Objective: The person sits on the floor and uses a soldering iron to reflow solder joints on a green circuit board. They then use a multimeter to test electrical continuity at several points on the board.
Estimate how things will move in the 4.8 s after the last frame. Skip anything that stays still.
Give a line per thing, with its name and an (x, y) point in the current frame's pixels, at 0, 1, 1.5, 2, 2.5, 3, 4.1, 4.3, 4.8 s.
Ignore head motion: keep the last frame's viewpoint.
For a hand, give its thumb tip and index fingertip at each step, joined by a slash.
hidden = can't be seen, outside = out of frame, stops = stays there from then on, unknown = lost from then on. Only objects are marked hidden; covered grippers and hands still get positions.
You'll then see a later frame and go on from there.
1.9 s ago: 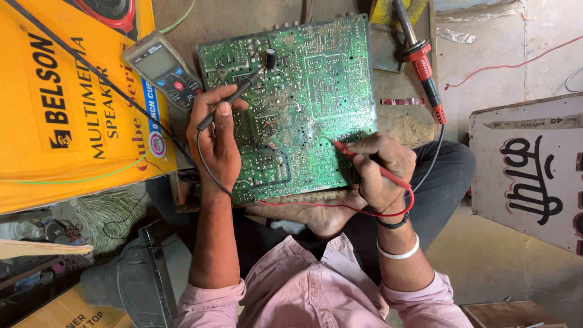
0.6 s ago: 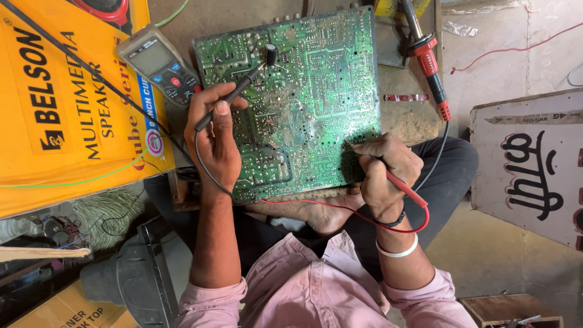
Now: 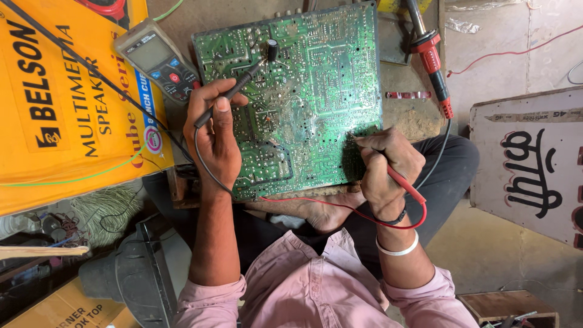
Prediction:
red multimeter probe: (394, 175) (404, 178) (396, 177) (398, 179) (401, 183) (401, 183) (390, 227) (380, 233) (302, 248)
right hand: (378, 152)/(365, 142) (376, 161)/(366, 159) (373, 158)/(364, 151) (379, 158)/(370, 146) (377, 160)/(371, 155) (375, 162)/(368, 159) (379, 209)/(379, 196) (365, 219)/(365, 203) (298, 248)/(284, 238)

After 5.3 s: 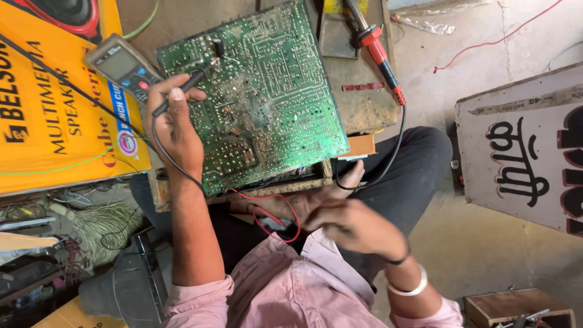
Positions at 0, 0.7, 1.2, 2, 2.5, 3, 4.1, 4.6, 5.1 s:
small red metal blade: (363, 87) hidden hidden (363, 106) (337, 101) (337, 105) (339, 111) (362, 122) (356, 128)
left hand: (173, 91)/(184, 80) (169, 86)/(180, 75) (168, 86)/(178, 76) (172, 87)/(181, 77) (175, 91)/(184, 81) (177, 90)/(186, 79) (177, 90)/(187, 79) (180, 88)/(188, 78) (185, 92)/(190, 79)
right hand: (332, 229)/(314, 223) (349, 97)/(341, 77) (343, 94)/(348, 89) (361, 105)/(364, 91) (339, 106)/(338, 101) (335, 110)/(335, 103) (336, 112)/(339, 110) (358, 116)/(359, 110) (342, 114)/(348, 113)

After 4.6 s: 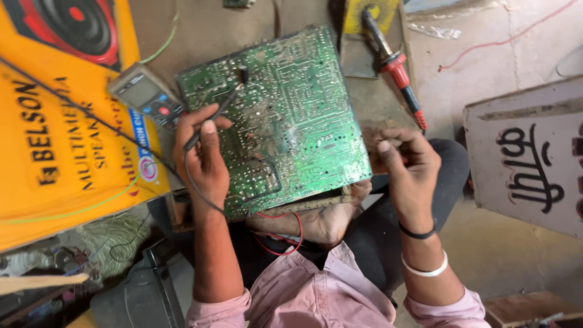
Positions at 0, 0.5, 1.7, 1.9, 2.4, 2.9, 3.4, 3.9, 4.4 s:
black multimeter probe: (213, 118) (215, 118) (221, 109) (218, 114) stops
small red metal blade: (383, 142) (376, 148) (394, 181) (393, 168) (367, 132) hidden hidden hidden (419, 163)
left hand: (206, 122)/(212, 108) (212, 125)/(215, 110) (215, 116)/(218, 104) (214, 118)/(216, 104) stops
right hand: (383, 142)/(384, 135) (366, 138)/(372, 137) (394, 185)/(397, 171) (393, 169)/(398, 162) (381, 147)/(371, 132) (368, 134)/(369, 121) (369, 141)/(368, 127) (370, 146)/(369, 133) (408, 167)/(418, 157)

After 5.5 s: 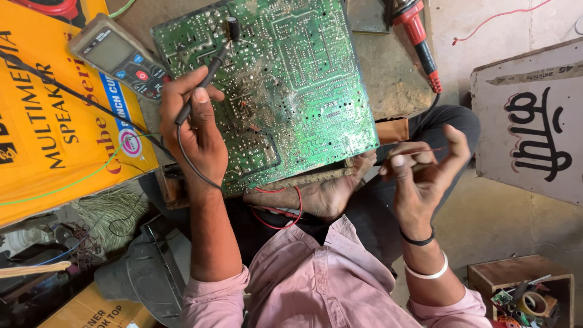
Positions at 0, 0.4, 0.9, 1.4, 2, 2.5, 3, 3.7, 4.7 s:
small red metal blade: (417, 152) (419, 153) (421, 139) (394, 119) (367, 102) (388, 124) (406, 143) (394, 141) (385, 153)
right hand: (397, 157)/(440, 134) (424, 160)/(430, 144) (420, 142)/(398, 137) (405, 120)/(401, 106) (374, 112)/(373, 104) (376, 119)/(376, 111) (397, 150)/(411, 131) (384, 156)/(406, 126) (382, 157)/(391, 148)

